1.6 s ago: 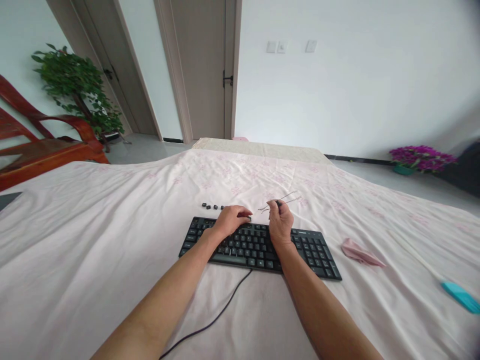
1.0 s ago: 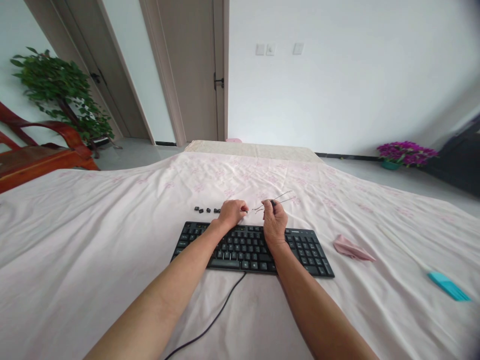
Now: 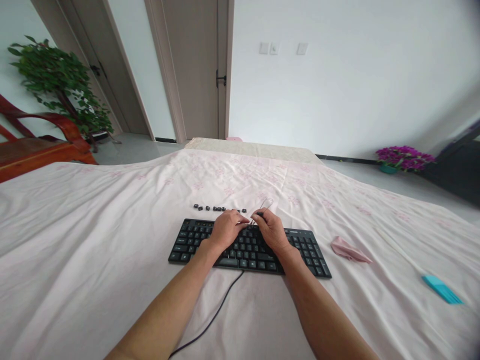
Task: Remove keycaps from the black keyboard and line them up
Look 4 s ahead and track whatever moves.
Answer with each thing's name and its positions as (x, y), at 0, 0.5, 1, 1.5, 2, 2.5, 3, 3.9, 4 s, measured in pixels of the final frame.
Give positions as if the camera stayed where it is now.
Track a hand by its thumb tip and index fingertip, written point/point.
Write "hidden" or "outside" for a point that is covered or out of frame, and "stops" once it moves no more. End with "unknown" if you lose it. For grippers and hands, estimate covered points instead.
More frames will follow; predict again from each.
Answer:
wire keycap puller: (259, 213) (255, 217) (254, 217) (255, 218) (258, 217) (261, 216) (281, 208) (269, 212) (268, 213)
black keycap: hidden hidden hidden hidden hidden (252, 221) (250, 208) stops
left hand: (247, 225)/(249, 223) (247, 227)/(250, 224) (250, 227)/(248, 228) (251, 227)/(246, 229) (253, 226)/(254, 226) (249, 228)/(254, 223) (249, 211)/(254, 205) (249, 228)/(253, 222) (250, 229)/(254, 222)
right hand: (255, 215)/(253, 218) (250, 220)/(249, 223) (249, 221)/(248, 224) (250, 222)/(248, 224) (253, 219)/(251, 222) (256, 217)/(254, 220) (274, 207)/(271, 209) (263, 212)/(261, 215) (262, 213)/(260, 216)

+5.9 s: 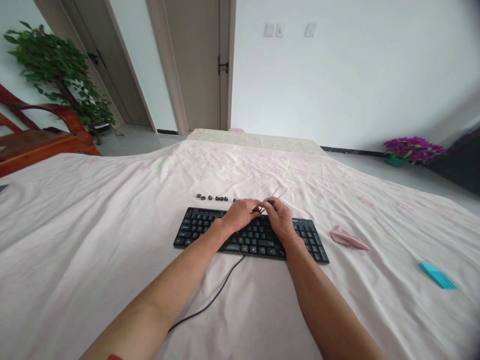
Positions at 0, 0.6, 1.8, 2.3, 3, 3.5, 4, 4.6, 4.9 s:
black keyboard: (251, 233) (251, 233) (251, 233) (251, 233) (251, 233) (251, 234) (242, 235) stops
wire keycap puller: (271, 201) (293, 196) (294, 196) (292, 197) (309, 192) (316, 203) (305, 200) (271, 197) (271, 197)
left hand: (260, 215)/(264, 209) (260, 206)/(261, 203) (205, 191)/(208, 192) (186, 199)/(190, 199) (186, 199)/(190, 199) (187, 197)/(199, 199) (185, 198)/(195, 201) (190, 202)/(194, 201) (191, 203)/(194, 201)
right hand: (265, 203)/(263, 206) (288, 194)/(282, 197) (287, 194)/(282, 197) (285, 194)/(281, 197) (304, 191)/(300, 193) (315, 199)/(310, 202) (300, 199)/(296, 202) (269, 196)/(263, 200) (266, 198)/(261, 200)

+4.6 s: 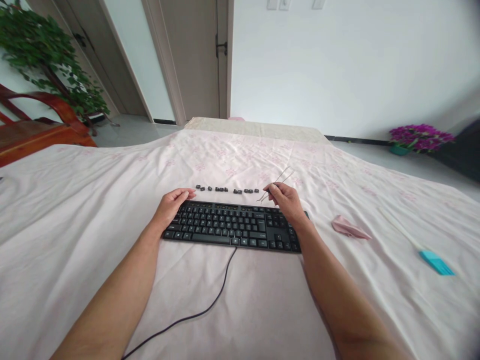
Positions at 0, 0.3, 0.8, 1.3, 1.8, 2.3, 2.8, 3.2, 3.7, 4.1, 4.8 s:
wire keycap puller: (273, 187) (272, 187) (269, 190) (261, 195) (257, 198) (262, 199) (268, 196) (290, 187) (294, 185) (297, 185) (285, 187)
black keycap: hidden hidden hidden hidden hidden hidden (259, 203) (256, 207) (256, 199) (266, 188) (264, 191)
left hand: (189, 193)/(193, 192) (190, 194)/(193, 192) (193, 192)/(195, 190) (243, 203)/(250, 201) (256, 210)/(251, 210) (259, 209)/(255, 210) (258, 210)/(261, 206) (259, 209)/(262, 209) (257, 199)/(259, 199) (266, 189)/(267, 187) (263, 188)/(264, 188)
right hand: (271, 186)/(264, 190) (268, 188)/(262, 190) (266, 193)/(261, 195) (260, 199)/(255, 202) (256, 202)/(252, 207) (260, 201)/(257, 206) (267, 196)/(261, 199) (288, 187)/(280, 187) (291, 185)/(283, 186) (295, 185)/(286, 185) (281, 187)/(275, 191)

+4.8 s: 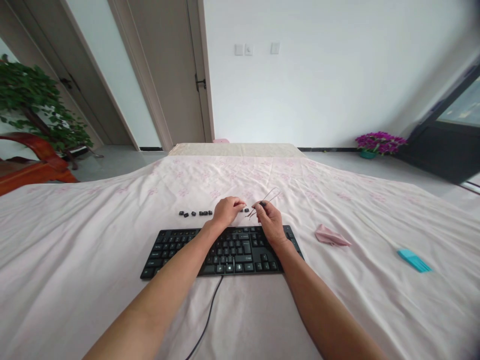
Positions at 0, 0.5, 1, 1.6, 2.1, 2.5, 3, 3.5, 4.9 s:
wire keycap puller: (263, 204) (252, 212) (246, 216) (247, 217) (248, 217) (249, 217) (270, 203) (285, 200) (283, 200)
black keycap: hidden hidden hidden hidden hidden (242, 225) (244, 227) (247, 210) (251, 208)
left hand: (244, 207)/(245, 207) (241, 227)/(243, 225) (242, 229)/(244, 226) (246, 229)/(243, 227) (246, 231)/(247, 228) (247, 230)/(247, 228) (247, 231)/(248, 228) (248, 214)/(249, 211) (220, 214)/(223, 208)
right hand: (258, 205)/(254, 209) (249, 215)/(247, 218) (243, 221)/(241, 226) (243, 222)/(241, 227) (245, 220)/(242, 225) (247, 219)/(244, 223) (265, 206)/(260, 208) (281, 200)/(274, 202) (279, 200)/(273, 202)

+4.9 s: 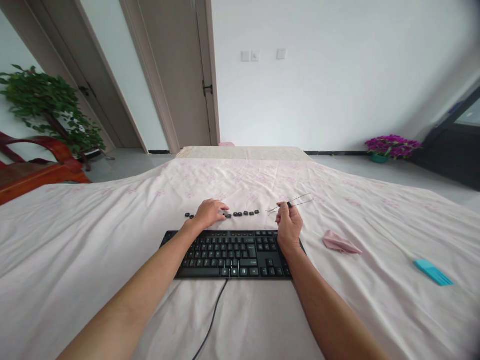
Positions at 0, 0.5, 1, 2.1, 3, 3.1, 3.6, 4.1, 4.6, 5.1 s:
wire keycap puller: (289, 204) (288, 204) (288, 204) (288, 205) (257, 221) (251, 230) (251, 245) stops
left hand: (225, 217)/(228, 211) (222, 215)/(222, 214) (230, 218)/(231, 214) (237, 216)/(236, 214) (195, 207)/(198, 203) (184, 212)/(186, 209) (154, 211)/(159, 210) (163, 211)/(166, 210) stops
right hand: (285, 204)/(279, 206) (284, 204)/(278, 205) (284, 204)/(278, 206) (283, 204)/(277, 205) (258, 221)/(253, 219) (257, 228)/(250, 229) (225, 218)/(225, 215) (229, 209)/(223, 208) (230, 209)/(227, 209) (223, 207)/(223, 209)

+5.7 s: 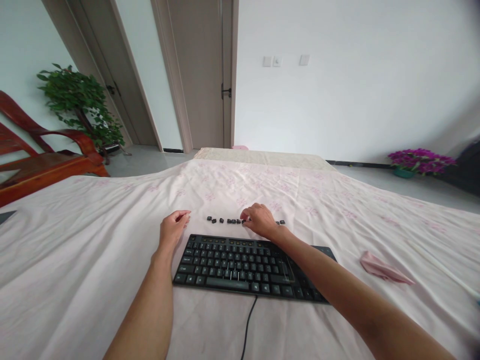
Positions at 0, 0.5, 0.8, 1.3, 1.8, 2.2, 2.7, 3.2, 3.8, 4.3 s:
right hand: (247, 222)/(243, 220) (249, 222)/(245, 215) (253, 220)/(247, 215) (250, 216)/(247, 211) (251, 213)/(248, 210) (258, 222)/(255, 216) (258, 219)/(253, 217) (259, 219)/(256, 222) (257, 218)/(252, 214) (260, 217)/(256, 219)

